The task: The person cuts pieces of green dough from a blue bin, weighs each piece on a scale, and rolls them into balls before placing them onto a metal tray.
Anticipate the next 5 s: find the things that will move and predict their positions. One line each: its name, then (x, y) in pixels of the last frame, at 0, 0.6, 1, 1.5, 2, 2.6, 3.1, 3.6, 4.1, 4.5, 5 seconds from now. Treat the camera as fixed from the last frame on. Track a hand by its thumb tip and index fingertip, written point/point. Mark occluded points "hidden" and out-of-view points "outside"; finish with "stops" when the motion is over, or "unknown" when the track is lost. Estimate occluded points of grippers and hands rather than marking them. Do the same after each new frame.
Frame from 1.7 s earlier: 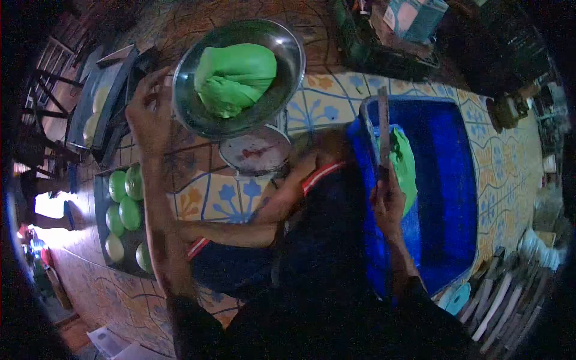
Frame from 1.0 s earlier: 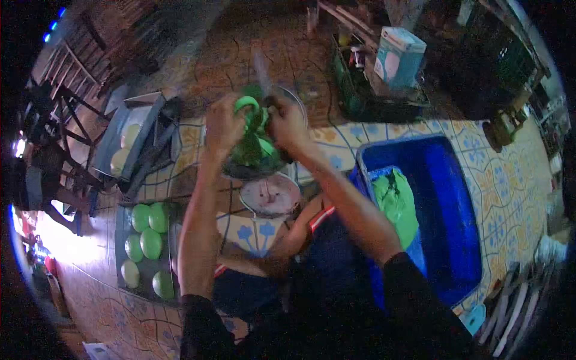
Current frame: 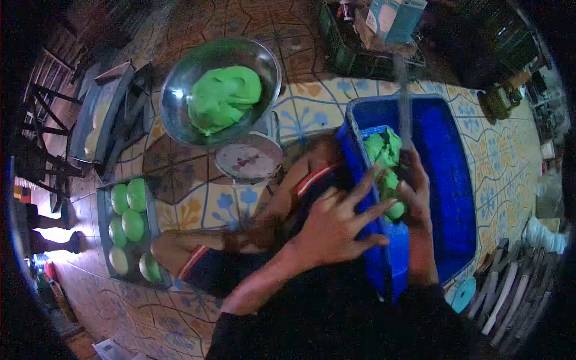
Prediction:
long kitchen knife: (404, 112) (443, 135) (304, 55) (211, 120) (372, 101) (452, 156) (416, 139) (220, 43) (199, 81) (421, 114) (429, 179)
left hand: (375, 225)/(382, 187) (180, 134)/(180, 124) (221, 71)/(216, 61) (208, 21)/(206, 24) (343, 219)/(324, 166) (146, 174)/(147, 166) (163, 148)/(164, 140) (205, 84)/(199, 76) (282, 199)/(247, 145) (287, 199)/(282, 171) (180, 189)/(173, 179)
right hand: (417, 170)/(406, 137) (434, 166)/(433, 160) (320, 102)/(323, 76) (216, 145)/(213, 116) (385, 174)/(375, 134) (433, 180)/(442, 170) (407, 171)/(408, 160) (239, 80)/(233, 66) (253, 123)/(235, 121) (414, 167)/(406, 149) (417, 202)/(423, 195)

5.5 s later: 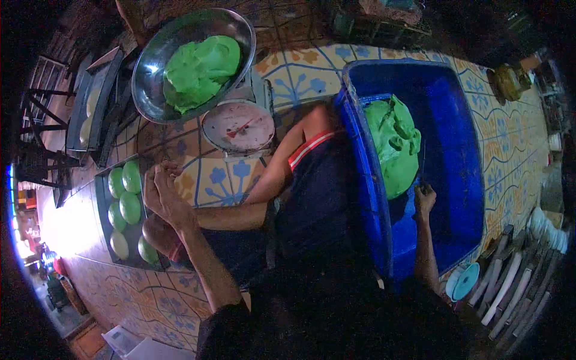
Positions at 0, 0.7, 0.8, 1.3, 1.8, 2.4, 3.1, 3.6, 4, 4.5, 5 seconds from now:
long kitchen knife: (423, 162) (409, 195) hidden hidden hidden hidden hidden hidden hidden hidden hidden
green dough portion: (201, 72) (201, 72) (201, 72) (188, 70) (221, 121) (204, 202) (223, 190) (226, 193) (224, 206) (183, 200) (104, 231)
left hand: (161, 169)/(166, 164) (148, 131)/(152, 123) (146, 112)/(150, 107) (155, 108)/(145, 99) (141, 182)/(152, 157) (166, 207)/(179, 188) (191, 190)/(208, 181) (182, 187)/(191, 176) (189, 198)/(190, 184) (185, 216)/(154, 202) (108, 271)/(102, 268)
right hand: (417, 185)/(420, 182) (413, 150)/(418, 136) (353, 111)/(348, 90) (166, 53)/(168, 52) (167, 102)/(171, 89) (174, 181)/(181, 169) (184, 202)/(181, 178) (186, 195)/(190, 175) (177, 198)/(177, 188) (159, 228)/(126, 201) (86, 225)/(87, 218)

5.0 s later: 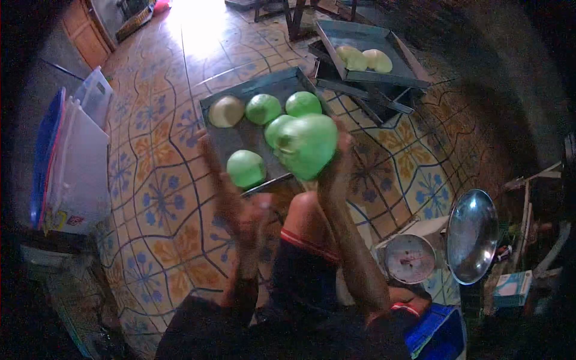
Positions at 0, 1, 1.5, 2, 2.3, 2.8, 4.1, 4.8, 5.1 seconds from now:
long kitchen knife: hidden outside outside outside outside outside (448, 338) (445, 341) (437, 358)
green dough portion: (306, 145) hidden hidden hidden hidden hidden hidden (248, 135) (248, 135)
green dough portion: hidden hidden hidden hidden hidden (424, 357) (494, 260) (466, 257) (466, 257)
large green dough mass: (420, 348) (420, 348) (412, 353) (402, 351) (406, 355) outside (418, 348) stops
left hand: (290, 195)/(277, 167) (427, 343)/(418, 344) outside outside outside outside (498, 271)/(515, 265) (496, 219)/(509, 208) (448, 339)/(448, 334)
right hand: (340, 137)/(329, 120) outside outside outside outside outside (426, 349)/(436, 343) (426, 351)/(435, 347) outside

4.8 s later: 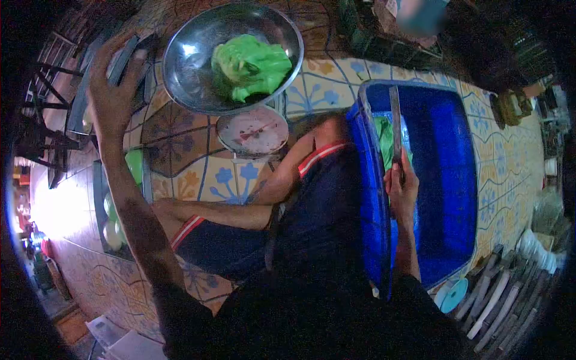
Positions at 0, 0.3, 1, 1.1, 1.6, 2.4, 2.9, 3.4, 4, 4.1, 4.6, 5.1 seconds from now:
long kitchen knife: (396, 130) (424, 149) hidden hidden hidden (362, 248) hidden hidden hidden hidden hidden hidden
green dough portion: (251, 67) (251, 67) (251, 67) (251, 67) (251, 67) (237, 66) (262, 30) (230, 184) (241, 199) (263, 197) (248, 188) (235, 202)
left hand: (140, 56)/(129, 34) (335, 162)/(329, 155) (346, 152)/(345, 160) (322, 155)/(323, 162) (313, 149)/(320, 148) (164, 91)/(140, 90) (190, 86)/(174, 81) (168, 205)/(192, 177) (183, 207)/(202, 188) (194, 194)/(214, 180) (212, 187)/(215, 175) (192, 198)/(205, 179)
right hand: (395, 163)/(401, 145) (417, 180)/(423, 167) (398, 143)/(391, 134) (386, 125)/(374, 121) (391, 112)/(378, 108) (220, 105)/(205, 85) outside (223, 139)/(205, 140) (244, 170)/(246, 162) (258, 171)/(262, 166) (218, 180)/(228, 174) (214, 190)/(223, 189)

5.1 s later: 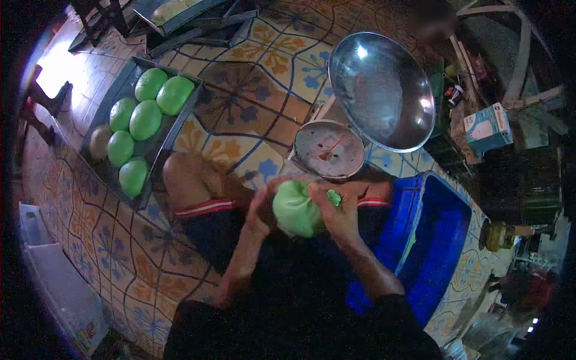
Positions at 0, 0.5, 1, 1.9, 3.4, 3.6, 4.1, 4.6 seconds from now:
long kitchen knife: hidden hidden hidden hidden (450, 262) (443, 250) (440, 251) (415, 256)
green dough portion: (298, 208) (316, 229) (303, 147) (130, 78) stops
green dough portion: hidden hidden hidden hidden hidden (425, 230) (472, 230) (495, 206)
large green dough mass: (409, 245) hidden hidden hidden (367, 229) (385, 244) (415, 252) (417, 245)
left hand: (263, 180)/(283, 170) (287, 256)/(289, 183) (217, 166)/(197, 153) (241, 199)/(233, 181) (411, 220)/(411, 208) (436, 242)/(441, 230) (487, 252)/(495, 232) (513, 240)/(525, 207)
right hand: (306, 192)/(307, 194) (281, 214)/(276, 191) (271, 146)/(288, 117) (173, 166)/(176, 135) (438, 281)/(438, 278) (427, 271)/(433, 262) (416, 265)/(425, 253) (395, 268)/(401, 255)

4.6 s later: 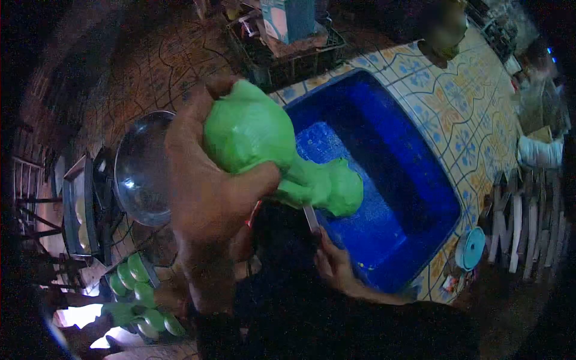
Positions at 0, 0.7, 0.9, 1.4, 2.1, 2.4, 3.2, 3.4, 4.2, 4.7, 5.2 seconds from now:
long kitchen knife: (311, 220) (297, 167) (295, 162) (304, 161) (381, 164) (322, 152) (343, 173) (356, 172) (307, 269) hidden hidden
green dough portion: (251, 133) (117, 156) (148, 161) (155, 178) (155, 178) (155, 178) (155, 178) (155, 178) (152, 177) (148, 122) (188, 265)
left hand: (273, 164)/(247, 83) (98, 158)/(90, 119) (126, 178)/(109, 139) (106, 231)/(88, 223) (334, 174)/(333, 171) (335, 178)/(332, 171) (115, 245)/(114, 241) (134, 283)/(134, 278) (151, 211)/(145, 205) (144, 205)/(129, 207) (154, 301)/(152, 271)
right hand: (318, 237)/(318, 218) (311, 203)/(309, 185) (308, 203)/(308, 184) (310, 201)/(312, 181) (374, 195)/(374, 183) (342, 188)/(340, 177) (347, 199)/(346, 185) (354, 198)/(356, 184) (154, 213)/(137, 211) (106, 122)/(109, 123) (116, 266)/(121, 267)

